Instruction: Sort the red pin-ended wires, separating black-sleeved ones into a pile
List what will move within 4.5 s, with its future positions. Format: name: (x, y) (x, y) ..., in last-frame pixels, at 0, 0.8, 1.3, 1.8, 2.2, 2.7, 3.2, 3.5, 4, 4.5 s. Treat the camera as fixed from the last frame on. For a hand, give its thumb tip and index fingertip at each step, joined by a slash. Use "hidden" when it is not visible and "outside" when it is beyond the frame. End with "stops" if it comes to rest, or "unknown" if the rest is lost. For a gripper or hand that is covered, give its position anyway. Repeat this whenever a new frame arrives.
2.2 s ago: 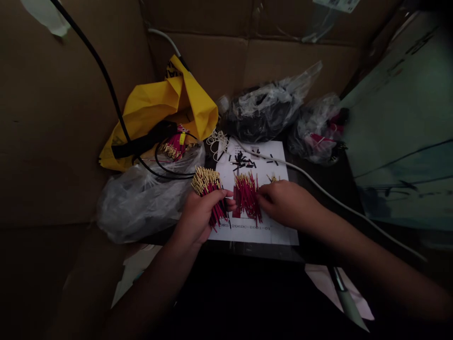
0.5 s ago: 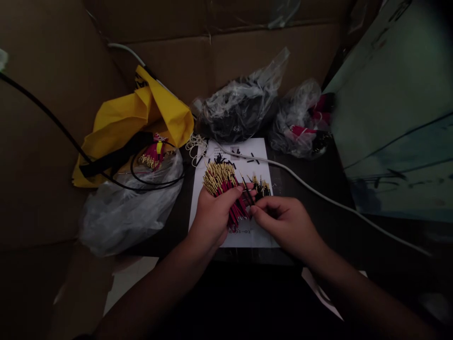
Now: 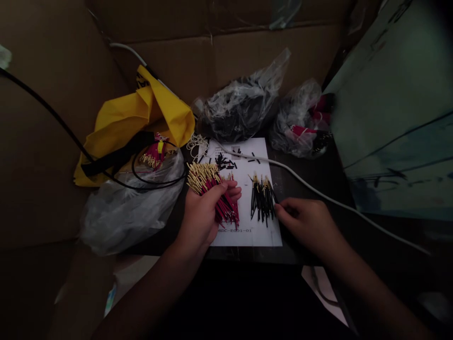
bundle of red gold-pinned wires: (211, 189) (214, 197) (211, 195) (197, 196) (191, 196) (161, 190) (184, 201) (196, 201) (221, 197) (226, 194)
red pin wire: hidden hidden hidden (222, 205) (218, 209) (232, 209) hidden hidden hidden hidden
black-sleeved pin wire: hidden hidden hidden hidden hidden hidden hidden (218, 197) (243, 190) (252, 190)
left hand: (229, 183)/(230, 182) (233, 192)/(232, 177) (229, 190)/(228, 181) (215, 189)/(214, 183) (208, 188)/(202, 180) (178, 183)/(172, 176) (204, 194)/(202, 189) (217, 194)/(215, 184) (239, 191)/(240, 180) (247, 190)/(242, 172)
right hand: (276, 206)/(277, 215) (233, 208)/(235, 214) (237, 205)/(241, 221) (229, 217)/(240, 230) (226, 225)/(238, 240) (238, 224)/(247, 234) (212, 210)/(221, 222) (220, 210)/(224, 219) (244, 204)/(244, 212) (246, 205)/(248, 210)

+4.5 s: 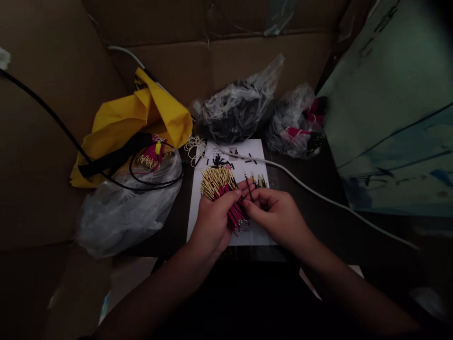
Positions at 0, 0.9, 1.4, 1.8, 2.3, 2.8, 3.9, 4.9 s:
bundle of red gold-pinned wires: (224, 194) (210, 192) (218, 201) (224, 204) (215, 203) (180, 199) (186, 199) (184, 200)
black-sleeved pin wire: (249, 190) (273, 191) (268, 192) hidden hidden hidden hidden hidden
black-sleeved pin wire: hidden hidden hidden (238, 205) (271, 186) hidden hidden hidden
left hand: (245, 190)/(240, 172) (227, 188)/(221, 176) (234, 199)/(235, 188) (243, 212)/(245, 194) (230, 206)/(235, 204) (195, 197)/(192, 175) (203, 194)/(194, 170) (203, 194)/(202, 181)
right hand: (244, 204)/(246, 209) (272, 204)/(275, 212) (268, 201)/(269, 205) (238, 198)/(238, 202) (267, 178)/(272, 185) (250, 206)/(246, 209) (207, 215)/(215, 218) (214, 207)/(218, 211)

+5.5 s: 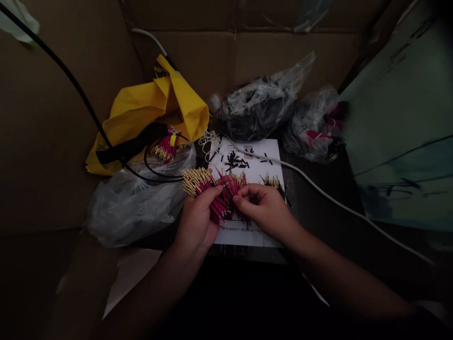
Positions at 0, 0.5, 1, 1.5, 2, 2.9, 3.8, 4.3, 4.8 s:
bundle of red gold-pinned wires: (206, 194) (202, 183) (202, 175) (202, 176) (190, 193) (192, 195) (208, 186) (199, 177) (191, 177)
red pin wire: (227, 186) (275, 192) (282, 194) (265, 195) (247, 194) hidden hidden hidden hidden
black-sleeved pin wire: hidden hidden hidden hidden hidden hidden (226, 193) (222, 189) (278, 201)
left hand: (226, 185)/(218, 170) (221, 180)/(206, 162) (225, 173)/(208, 155) (224, 177)/(211, 160) (209, 193)/(203, 173) (211, 197)/(205, 175) (226, 180)/(214, 161) (215, 171)/(204, 153) (208, 174)/(198, 154)
right hand: (233, 199)/(237, 205) (280, 207)/(282, 214) (286, 209)/(287, 214) (270, 207)/(271, 212) (252, 200)/(258, 210) (247, 209)/(245, 207) (234, 200)/(233, 212) (234, 212)/(233, 219) (285, 220)/(289, 229)

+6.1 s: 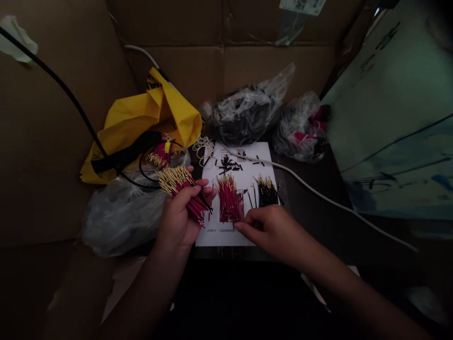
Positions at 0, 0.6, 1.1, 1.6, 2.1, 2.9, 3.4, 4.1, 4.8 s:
bundle of red gold-pinned wires: (184, 191) (203, 195) (204, 197) (200, 196) (197, 195) (191, 202) (194, 201) (177, 199) (186, 199)
red pin wire: hidden (226, 201) (221, 194) (222, 194) (244, 197) (242, 203) hidden hidden hidden
left hand: (201, 187)/(191, 168) (220, 191)/(209, 169) (219, 192)/(207, 170) (215, 191)/(201, 171) (214, 188)/(202, 172) (207, 197)/(196, 178) (213, 198)/(203, 177) (195, 192)/(185, 176) (202, 195)/(193, 177)
right hand: (239, 227)/(251, 238) (237, 210)/(238, 214) (227, 204)/(229, 214) (227, 205)/(232, 213) (251, 211)/(252, 219) (247, 201)/(253, 208) (242, 209)/(235, 201) (244, 203)/(246, 214) (244, 208)/(237, 204)

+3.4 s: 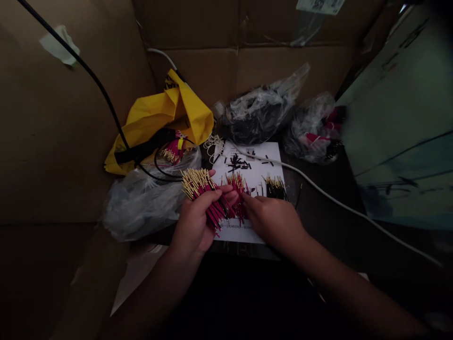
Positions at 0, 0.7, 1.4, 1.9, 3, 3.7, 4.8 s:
bundle of red gold-pinned wires: (204, 195) (188, 192) (196, 192) (205, 194) (221, 194) (218, 190) (207, 190)
red pin wire: hidden hidden hidden hidden (238, 196) (241, 196) (250, 197)
black-sleeved pin wire: hidden hidden hidden hidden (230, 188) (227, 184) (221, 189)
left hand: (222, 192)/(212, 172) (205, 186)/(196, 170) (211, 188)/(203, 172) (222, 190)/(212, 171) (235, 188)/(227, 170) (234, 182)/(222, 167) (219, 182)/(213, 167)
right hand: (249, 206)/(243, 198) (251, 199)/(253, 210) (251, 205)/(244, 201) (296, 195)/(285, 188) (243, 204)/(245, 211) (247, 205)/(248, 210) (255, 199)/(261, 206)

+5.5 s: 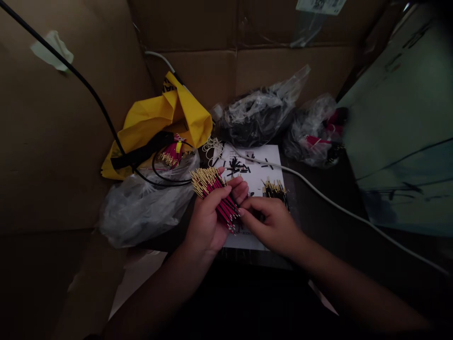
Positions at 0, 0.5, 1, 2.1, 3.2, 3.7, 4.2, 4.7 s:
bundle of red gold-pinned wires: (216, 195) (218, 190) (217, 193) (224, 199) (228, 196) (226, 194) (229, 197) (229, 194)
black-sleeved pin wire: (231, 196) (246, 189) (285, 200) hidden hidden hidden hidden hidden
left hand: (231, 186)/(222, 168) (233, 181)/(224, 163) (231, 188)/(221, 165) (240, 196)/(228, 168) (245, 195)/(232, 168) (244, 193)/(230, 166) (247, 194)/(232, 170) (248, 193)/(243, 173)
right hand: (240, 213)/(241, 221) (254, 204)/(254, 218) (288, 211)/(301, 221) (242, 201)/(243, 210) (248, 205)/(252, 212) (245, 203)/(244, 210) (249, 206)/(248, 212) (246, 200)/(246, 209)

